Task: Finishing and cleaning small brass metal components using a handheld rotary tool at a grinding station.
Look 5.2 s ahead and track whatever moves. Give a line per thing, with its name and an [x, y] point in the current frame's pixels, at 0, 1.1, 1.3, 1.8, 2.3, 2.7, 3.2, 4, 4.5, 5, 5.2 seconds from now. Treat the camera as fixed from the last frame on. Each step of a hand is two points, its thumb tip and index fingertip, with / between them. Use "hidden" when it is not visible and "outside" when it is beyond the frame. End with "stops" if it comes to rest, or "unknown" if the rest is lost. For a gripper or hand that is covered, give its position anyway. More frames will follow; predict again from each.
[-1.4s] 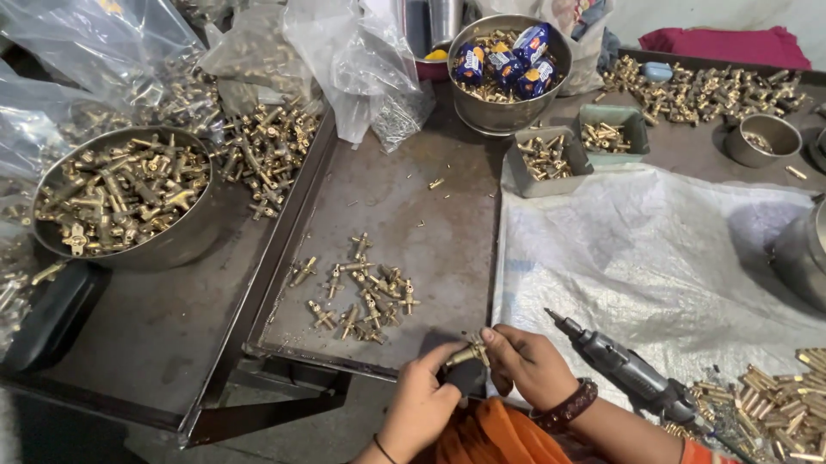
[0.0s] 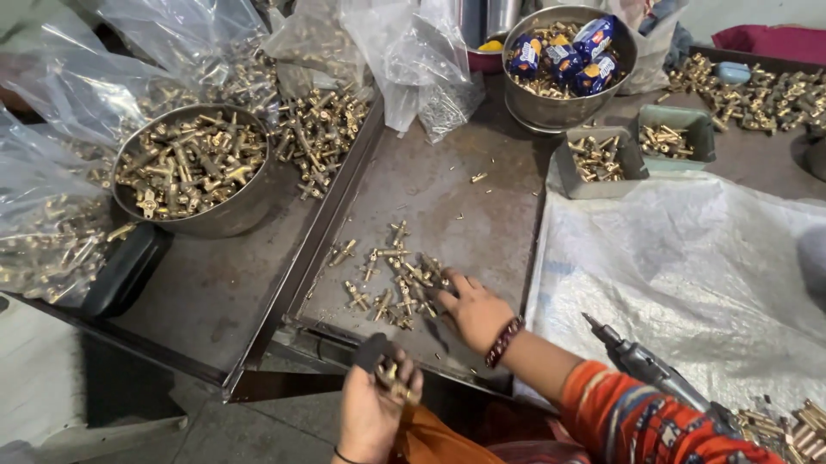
handful of brass fittings: [394, 380] hidden hidden [466, 374] [442, 340] [424, 315] [381, 300] [431, 318] hidden hidden hidden
brass valve fitting: [439, 280] [492, 342] [496, 341] [498, 337] [489, 308] hidden hidden hidden hidden hidden hidden
brass valve fitting: hidden hidden hidden hidden hidden hidden [453, 271] [473, 288] [498, 300] [485, 305] [475, 300]
left hand: [373, 343]/[394, 360] [473, 372]/[491, 341] [481, 369]/[499, 337] [476, 338]/[493, 348] [471, 341]/[484, 294] [409, 283]/[426, 280] [385, 265]/[397, 259] [451, 292]/[471, 288] [486, 311]/[507, 286] [468, 318]/[491, 299] [459, 309]/[479, 285]
right hand: [446, 315]/[438, 295] [507, 335]/[500, 345] [514, 330]/[510, 354] [509, 329]/[521, 335] [507, 288]/[515, 320] [488, 305]/[484, 279] [458, 307]/[455, 291] [479, 303]/[480, 287] [530, 309]/[521, 323] [510, 313]/[501, 330] [502, 305]/[487, 322]

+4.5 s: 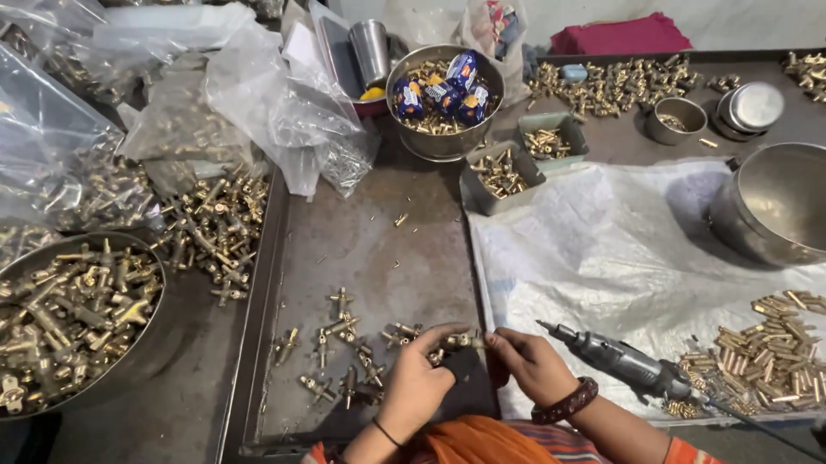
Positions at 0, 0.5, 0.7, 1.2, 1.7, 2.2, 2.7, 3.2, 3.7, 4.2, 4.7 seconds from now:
handful of brass fittings: hidden hidden hidden [379, 369] [385, 360] [364, 363] [372, 361] [306, 345] [229, 327] [137, 306] hidden
brass valve fitting: [462, 342] [451, 350] [440, 349] [411, 330] [410, 321] hidden hidden hidden hidden hidden hidden
left hand: [456, 359]/[467, 326] [440, 370]/[454, 342] [429, 366]/[440, 334] [395, 324]/[408, 342] [392, 328]/[406, 326] [354, 327]/[367, 315] [367, 331]/[377, 317] [386, 332]/[391, 326] [378, 352]/[388, 327] [73, 288]/[108, 277] [126, 278]/[93, 249]
right hand: [493, 340]/[488, 355] [477, 351]/[474, 369] [467, 345]/[458, 366] [425, 337]/[435, 339] [423, 322]/[430, 330] [401, 326]/[398, 305] [417, 318]/[408, 328] [422, 328]/[416, 343] [424, 328]/[422, 347] [423, 330]/[422, 343] [417, 341]/[401, 305]

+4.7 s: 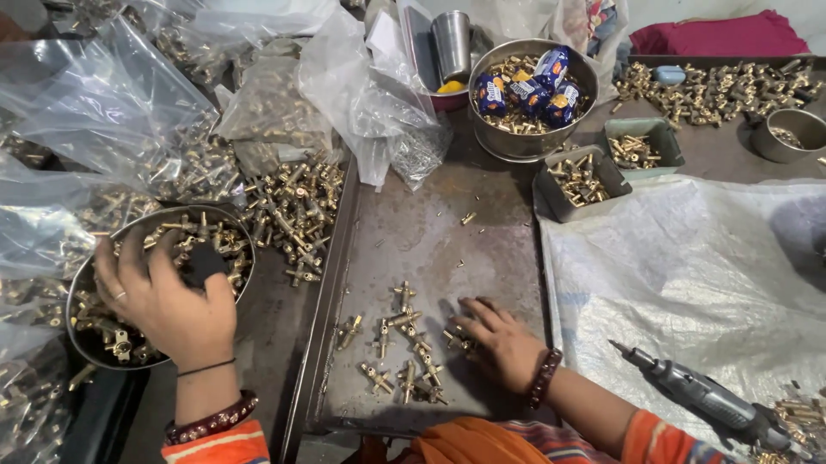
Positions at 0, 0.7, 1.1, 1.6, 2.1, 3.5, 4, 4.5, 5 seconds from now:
brass valve fitting: [460, 342] [475, 346] [477, 347] [484, 366] [495, 363] hidden hidden hidden hidden
left hand: [205, 273]/[179, 245] [465, 374]/[474, 355] [468, 374]/[473, 347] [463, 385]/[484, 351] [474, 372]/[487, 374] [442, 339]/[459, 353] [441, 346]/[457, 352] [450, 364]/[465, 349] [464, 375]/[471, 341]
right hand: [469, 354]/[455, 316] [493, 351]/[491, 333] [495, 364]/[491, 346] [509, 353]/[507, 377] [511, 352]/[513, 367] [498, 367]/[492, 335] [475, 415]/[462, 387] [487, 366]/[486, 345] [481, 359]/[487, 339]

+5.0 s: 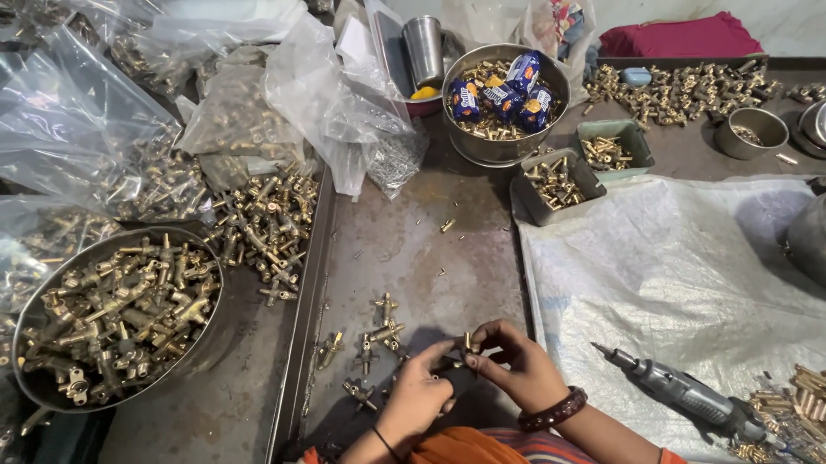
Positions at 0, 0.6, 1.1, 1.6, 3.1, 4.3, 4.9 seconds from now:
brass valve fitting: [465, 349] [467, 363] [485, 362] [478, 356] hidden hidden hidden
brass valve fitting: hidden hidden hidden hidden [432, 362] [456, 349] [471, 356]
left hand: [456, 380]/[461, 344] [446, 382]/[465, 360] [462, 376]/[477, 369] [447, 380]/[469, 347] [365, 310]/[381, 300] [454, 369]/[455, 342] [452, 372]/[462, 366]
right hand: [473, 363]/[478, 342] [482, 361]/[488, 373] [495, 347]/[499, 359] [490, 351]/[497, 360] [460, 384]/[442, 368] [483, 344]/[474, 338] [483, 346]/[482, 371]

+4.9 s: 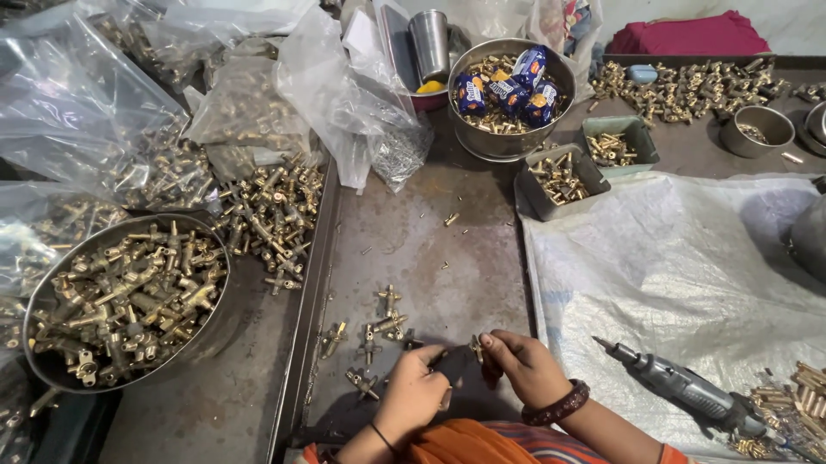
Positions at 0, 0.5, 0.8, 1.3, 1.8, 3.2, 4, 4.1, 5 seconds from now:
handful of brass fittings: hidden [438, 393] [426, 390] [390, 350] [428, 384] hidden [449, 395] [447, 395] [349, 335]
brass valve fitting: hidden hidden hidden hidden [466, 337] [462, 350] [477, 356] [477, 353] hidden
left hand: [456, 363]/[466, 358] [442, 370]/[461, 335] [431, 363]/[445, 325] [365, 311]/[392, 306] [430, 352]/[441, 344] [452, 367]/[462, 336] [454, 345]/[470, 366] [453, 352]/[470, 361] [321, 300]/[340, 301]
right hand: [487, 338]/[486, 363] [483, 343]/[489, 354] [481, 332]/[478, 369] [445, 418]/[419, 413] [480, 347]/[477, 322] [485, 344]/[480, 366] [486, 352]/[499, 352] [486, 350]/[497, 352] [480, 348]/[493, 366]

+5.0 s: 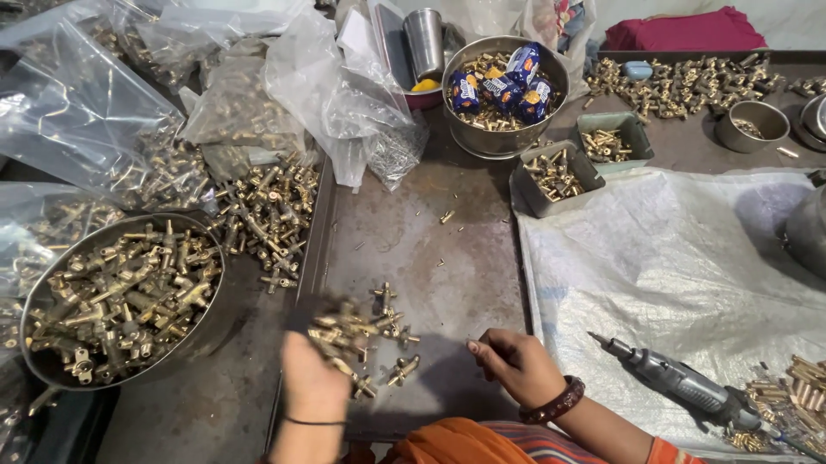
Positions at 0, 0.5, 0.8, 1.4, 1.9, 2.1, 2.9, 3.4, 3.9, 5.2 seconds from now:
small pile of brass fittings: [383, 339] [383, 339] [383, 339] [383, 339] [371, 328] [380, 334] [485, 331] [479, 340] [494, 335] [494, 335]
brass valve fitting: hidden hidden hidden hidden hidden hidden hidden hidden [512, 343] [447, 346]
left hand: [312, 300]/[331, 301] [160, 288]/[146, 282] [38, 295]/[30, 279] [140, 333]/[64, 280] [412, 352]/[403, 298] [415, 366]/[412, 314] [459, 343]/[461, 297] [467, 306]/[477, 288] [487, 343]/[507, 321] [445, 317]/[455, 306]
right hand: [473, 347]/[485, 365] [470, 354]/[482, 364] [475, 357]/[485, 363] [474, 363]/[484, 368] [481, 377]/[486, 375] [484, 380]/[491, 379] [508, 383]/[516, 380] [530, 351]/[524, 347] [531, 347]/[527, 365] [527, 307]/[520, 318]

